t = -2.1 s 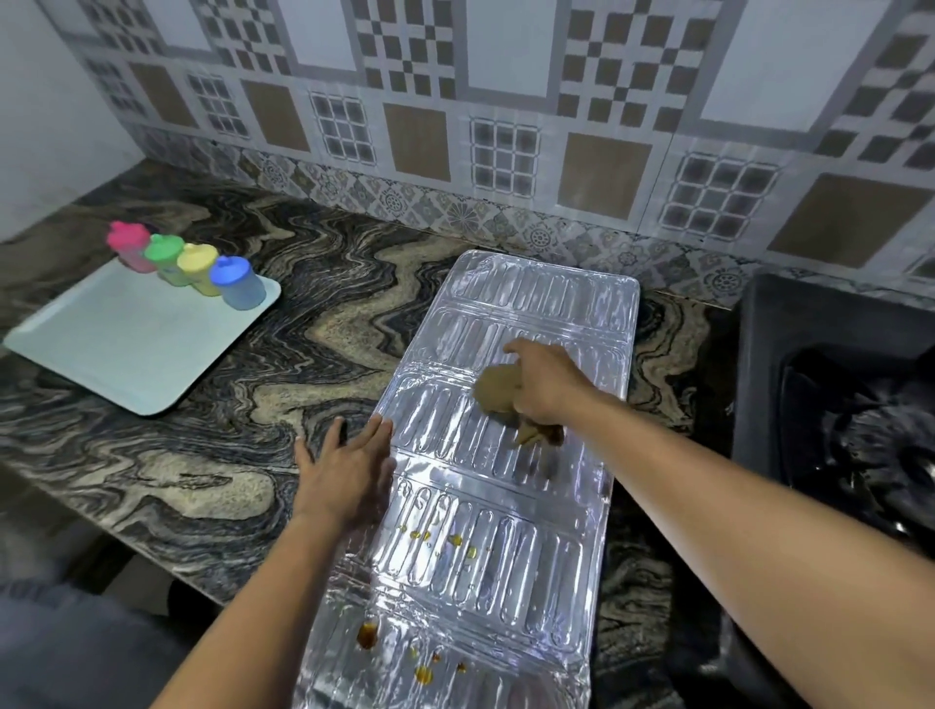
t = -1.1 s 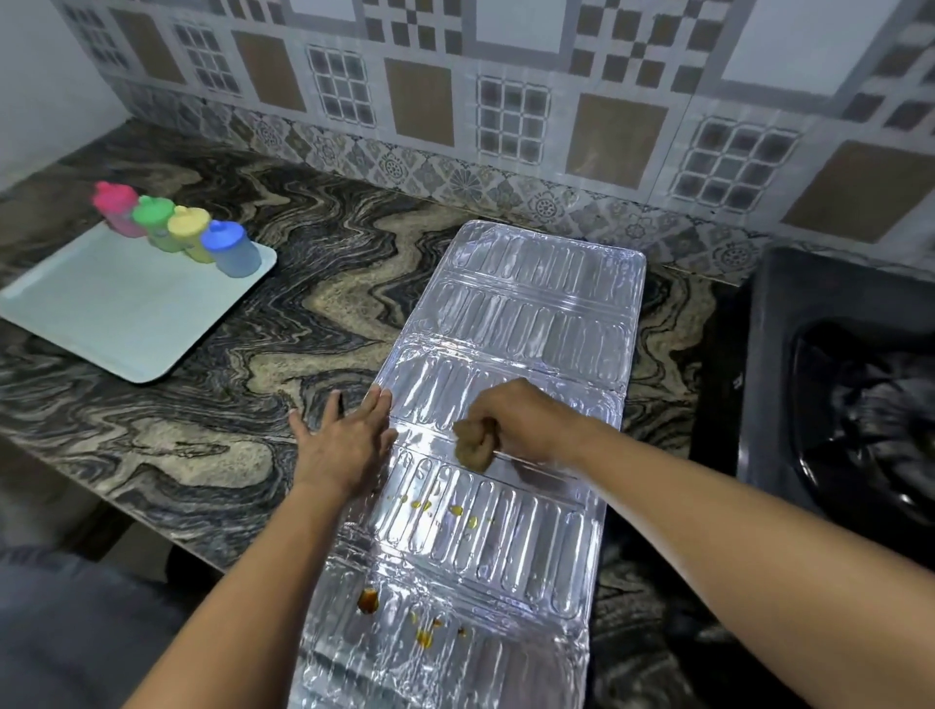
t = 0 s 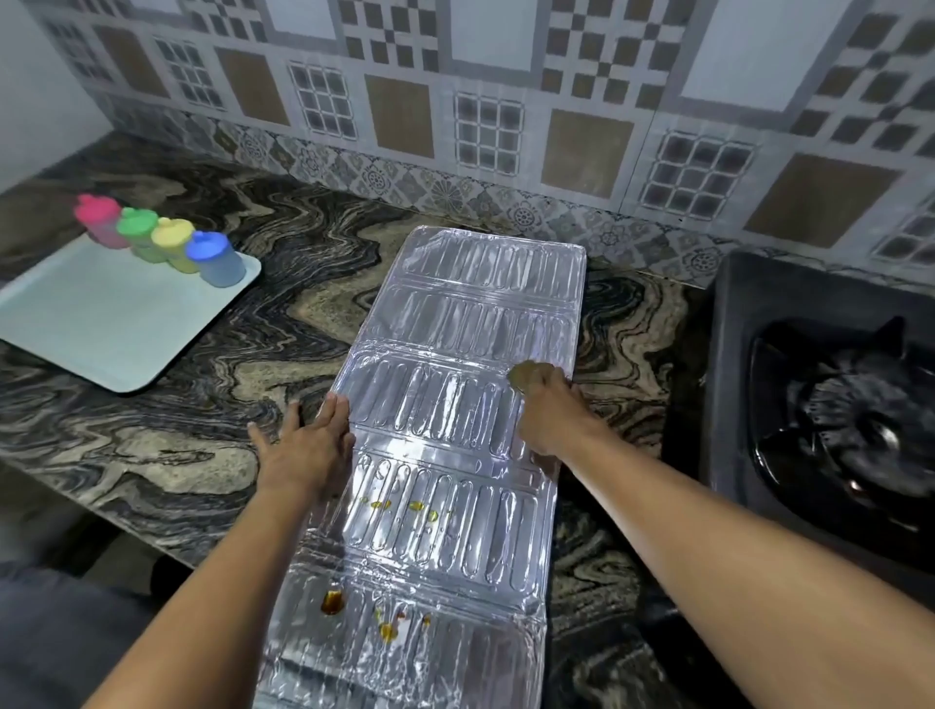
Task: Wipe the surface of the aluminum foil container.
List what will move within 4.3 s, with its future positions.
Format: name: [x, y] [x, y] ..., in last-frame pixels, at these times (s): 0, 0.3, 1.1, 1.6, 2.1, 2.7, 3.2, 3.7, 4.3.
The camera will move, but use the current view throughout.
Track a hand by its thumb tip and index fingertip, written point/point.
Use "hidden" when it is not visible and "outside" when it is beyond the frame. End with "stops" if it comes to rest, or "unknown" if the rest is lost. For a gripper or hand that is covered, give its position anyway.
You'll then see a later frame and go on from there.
brown rag: [527, 383] [518, 404] [389, 421] [400, 398] [430, 445] [545, 500] [581, 703] [454, 627] [389, 506]
ribbed aluminum foil container (folding sheet): [441, 465] [438, 466] [438, 472] [438, 472] [455, 483] [470, 482] [464, 572] [436, 531] [438, 497]
left hand: [351, 428]/[345, 391] [350, 429]/[346, 393] [354, 431]/[349, 394] [345, 429]/[347, 391] [363, 431]/[361, 392] [367, 492]/[364, 444] [378, 656]/[352, 580] [304, 622]/[295, 557] [304, 560]/[314, 516]
right hand: [546, 423]/[541, 376] [523, 439]/[521, 390] [427, 430]/[390, 423] [435, 432]/[393, 413] [445, 422]/[420, 413] [490, 470]/[506, 491] [551, 623]/[551, 648] [471, 590]/[453, 601] [397, 492]/[407, 464]

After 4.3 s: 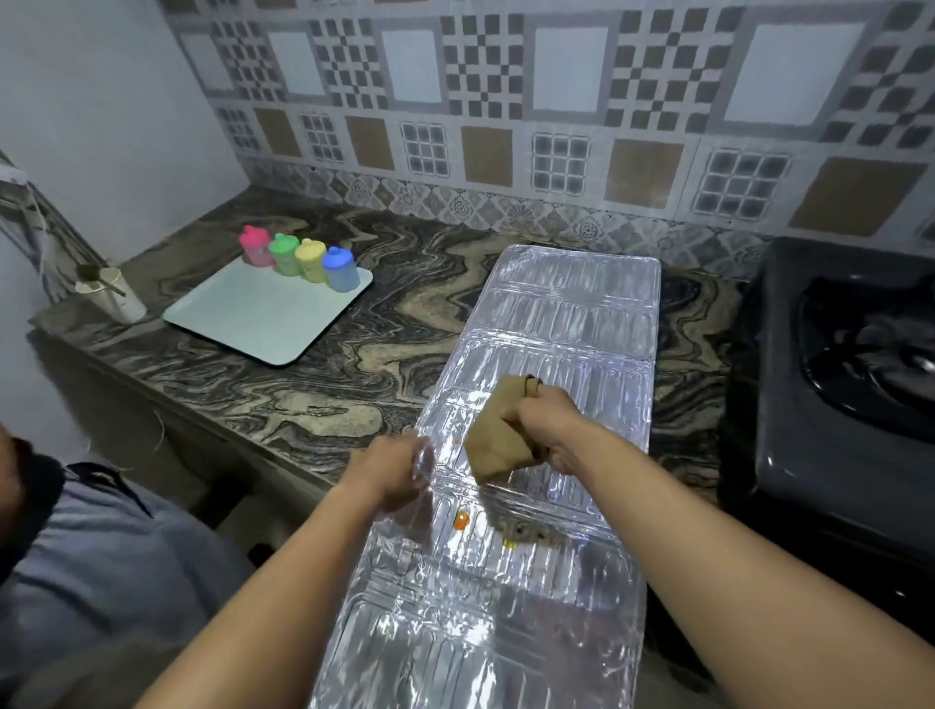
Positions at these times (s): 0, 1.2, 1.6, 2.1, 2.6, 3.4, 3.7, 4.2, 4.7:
brown rag: [500, 431] [446, 425] [455, 427] [497, 444] [509, 448] [613, 477] [631, 485] [656, 470] [571, 356]
left hand: [429, 479]/[433, 449] [409, 465]/[408, 424] [410, 471]/[418, 420] [420, 490]/[421, 422] [445, 452]/[446, 416] [442, 455]/[440, 415] [436, 461]/[440, 414] [432, 467]/[441, 415] [426, 468]/[441, 412]
right hand: [508, 417]/[512, 401] [425, 439]/[448, 393] [441, 447]/[454, 401] [483, 468]/[495, 415] [475, 434]/[491, 396] [587, 466]/[595, 424] [620, 477]/[615, 465] [694, 447]/[678, 430] [591, 336]/[578, 326]

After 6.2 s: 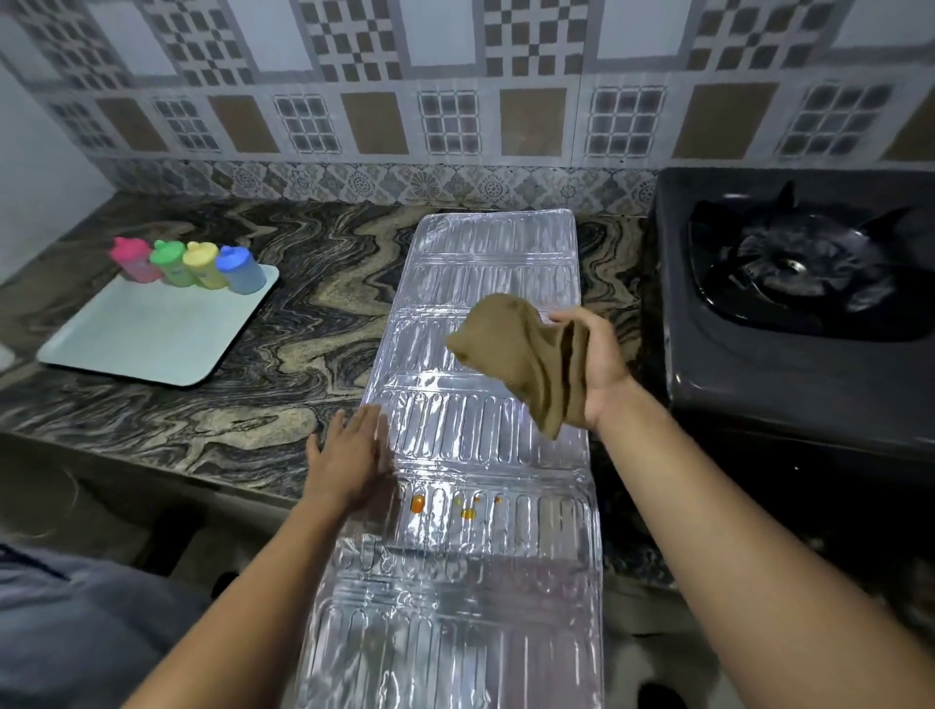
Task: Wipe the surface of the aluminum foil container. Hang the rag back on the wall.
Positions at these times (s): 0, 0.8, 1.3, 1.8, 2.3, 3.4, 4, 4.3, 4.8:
brown rag: [526, 358] [371, 487] [385, 488] [485, 497] [558, 494] [575, 507] [576, 520] [529, 494] [538, 394]
ribbed aluminum foil container (folding sheet): [476, 395] [488, 392] [487, 388] [484, 387] [478, 388] [472, 387] [471, 391] [472, 386] [432, 265]
left hand: [384, 440]/[378, 404] [326, 520]/[328, 540] [324, 522]/[326, 540] [322, 521]/[324, 543] [326, 521]/[328, 547] [327, 522]/[331, 539] [335, 521]/[333, 548] [345, 522]/[331, 526] [473, 355]/[470, 363]
right hand: [542, 321]/[533, 339] [343, 526]/[347, 485] [354, 534]/[353, 476] [452, 528]/[454, 469] [540, 523]/[539, 466] [603, 551]/[563, 499] [537, 472]/[539, 496] [529, 466]/[529, 479] [535, 354]/[526, 324]

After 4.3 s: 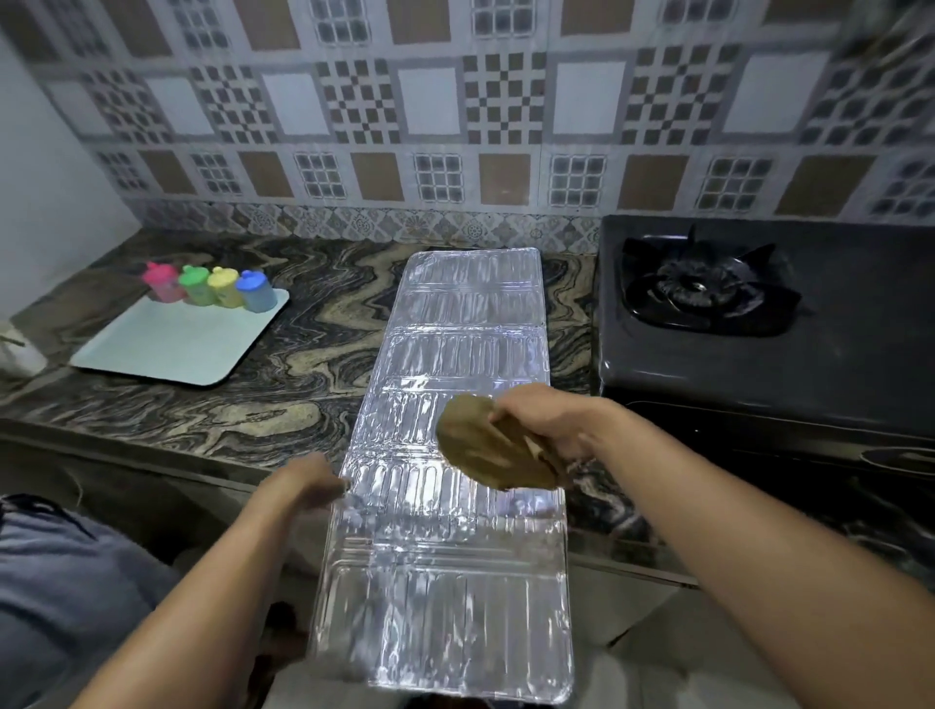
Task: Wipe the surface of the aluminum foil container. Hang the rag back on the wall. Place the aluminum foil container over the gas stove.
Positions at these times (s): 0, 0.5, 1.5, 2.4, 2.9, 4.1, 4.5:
brown rag: [492, 443] [495, 356] [714, 203] outside [921, 99] [859, 126] [863, 95]
ribbed aluminum foil container (folding sheet): [456, 402] [470, 279] stops
left hand: [346, 486]/[333, 492] [449, 324]/[448, 336] [744, 177]/[705, 180] outside [898, 54]/[925, 27] [833, 112]/[844, 94] [750, 148]/[730, 153]
right hand: [493, 423]/[492, 431] [493, 329]/[488, 311] [721, 140]/[702, 143] outside outside [875, 97]/[866, 101] [831, 104]/[823, 119]

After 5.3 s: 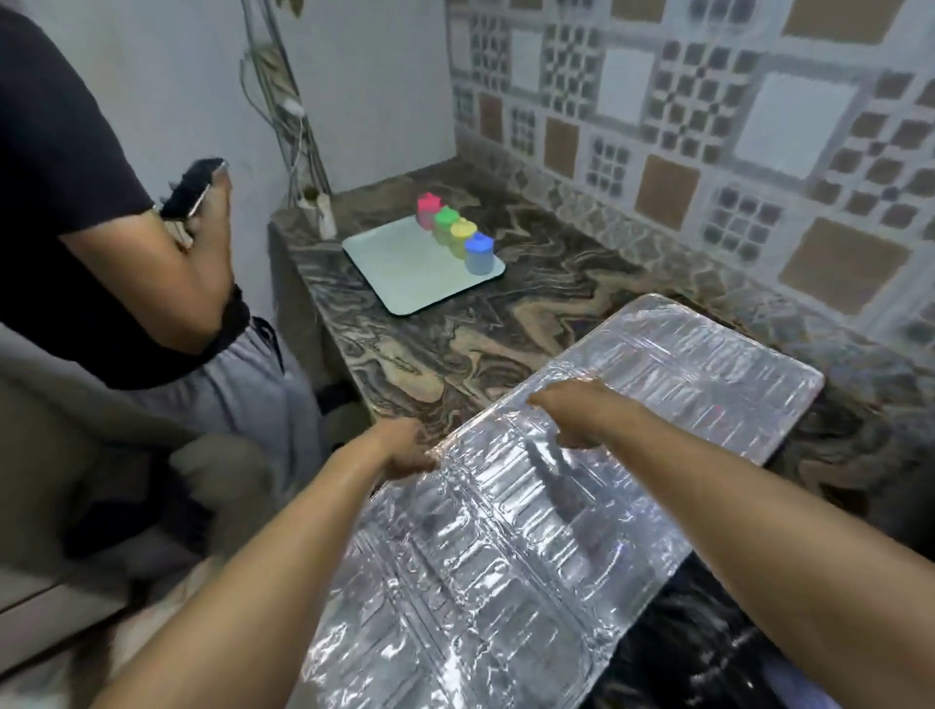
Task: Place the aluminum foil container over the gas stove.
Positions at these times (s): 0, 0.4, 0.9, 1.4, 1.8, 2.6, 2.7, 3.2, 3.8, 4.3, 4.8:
ribbed aluminum foil container (folding sheet): [570, 490] [576, 496] [575, 495] [560, 367] [866, 184] outside outside outside outside outside outside
left hand: [442, 465]/[420, 442] [434, 488]/[394, 450] [427, 461]/[395, 451] [435, 317]/[406, 318] [661, 72]/[636, 89] outside outside outside outside outside outside
right hand: [564, 439]/[527, 400] [537, 452]/[504, 387] [533, 447]/[509, 368] [621, 245]/[618, 252] outside outside outside outside outside outside outside

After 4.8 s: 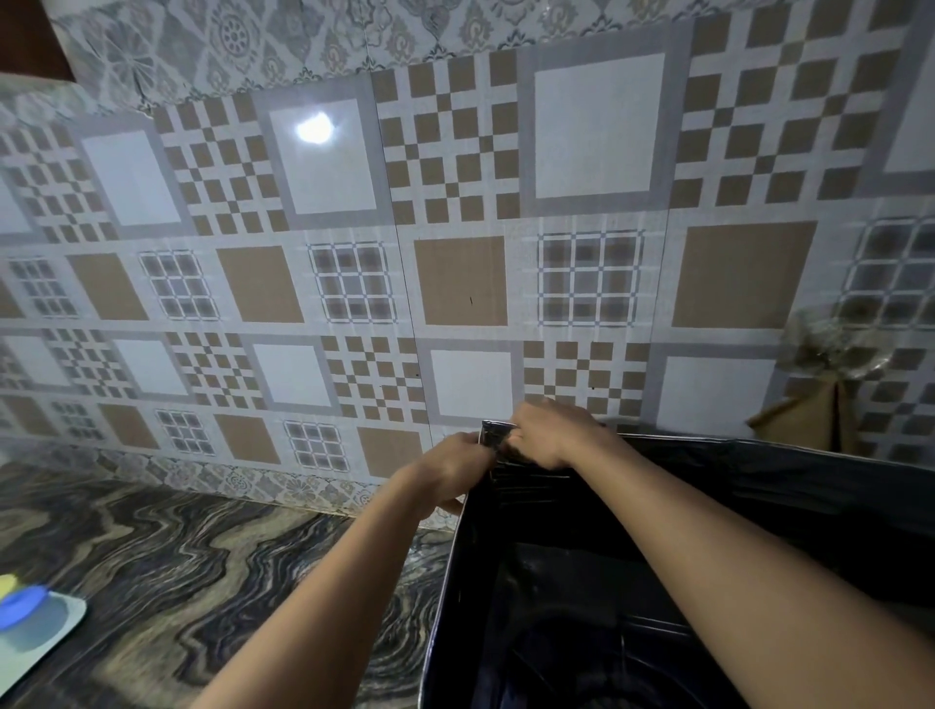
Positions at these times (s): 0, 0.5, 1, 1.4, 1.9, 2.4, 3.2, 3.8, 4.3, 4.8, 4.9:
ribbed aluminum foil container (folding sheet): [650, 506] [648, 506] [656, 510] [652, 511] [647, 508] [648, 506] [651, 502] [659, 517] [673, 519] stops
left hand: [490, 457]/[509, 464] [486, 455]/[506, 466] [485, 480]/[496, 482] [485, 479]/[495, 481] [475, 482]/[487, 483] [483, 479]/[491, 491] [523, 417]/[488, 395] [682, 451]/[692, 435] [681, 455]/[690, 444] [725, 453]/[730, 448] [725, 455]/[731, 450]
right hand: [515, 433]/[526, 443] [513, 444]/[526, 447] [525, 461]/[534, 447] [517, 464]/[527, 440] [513, 469]/[525, 444] [512, 462]/[522, 446] [674, 404]/[671, 414] [785, 465]/[740, 454] [796, 460]/[751, 460] [779, 461]/[758, 469] [778, 462]/[758, 469]

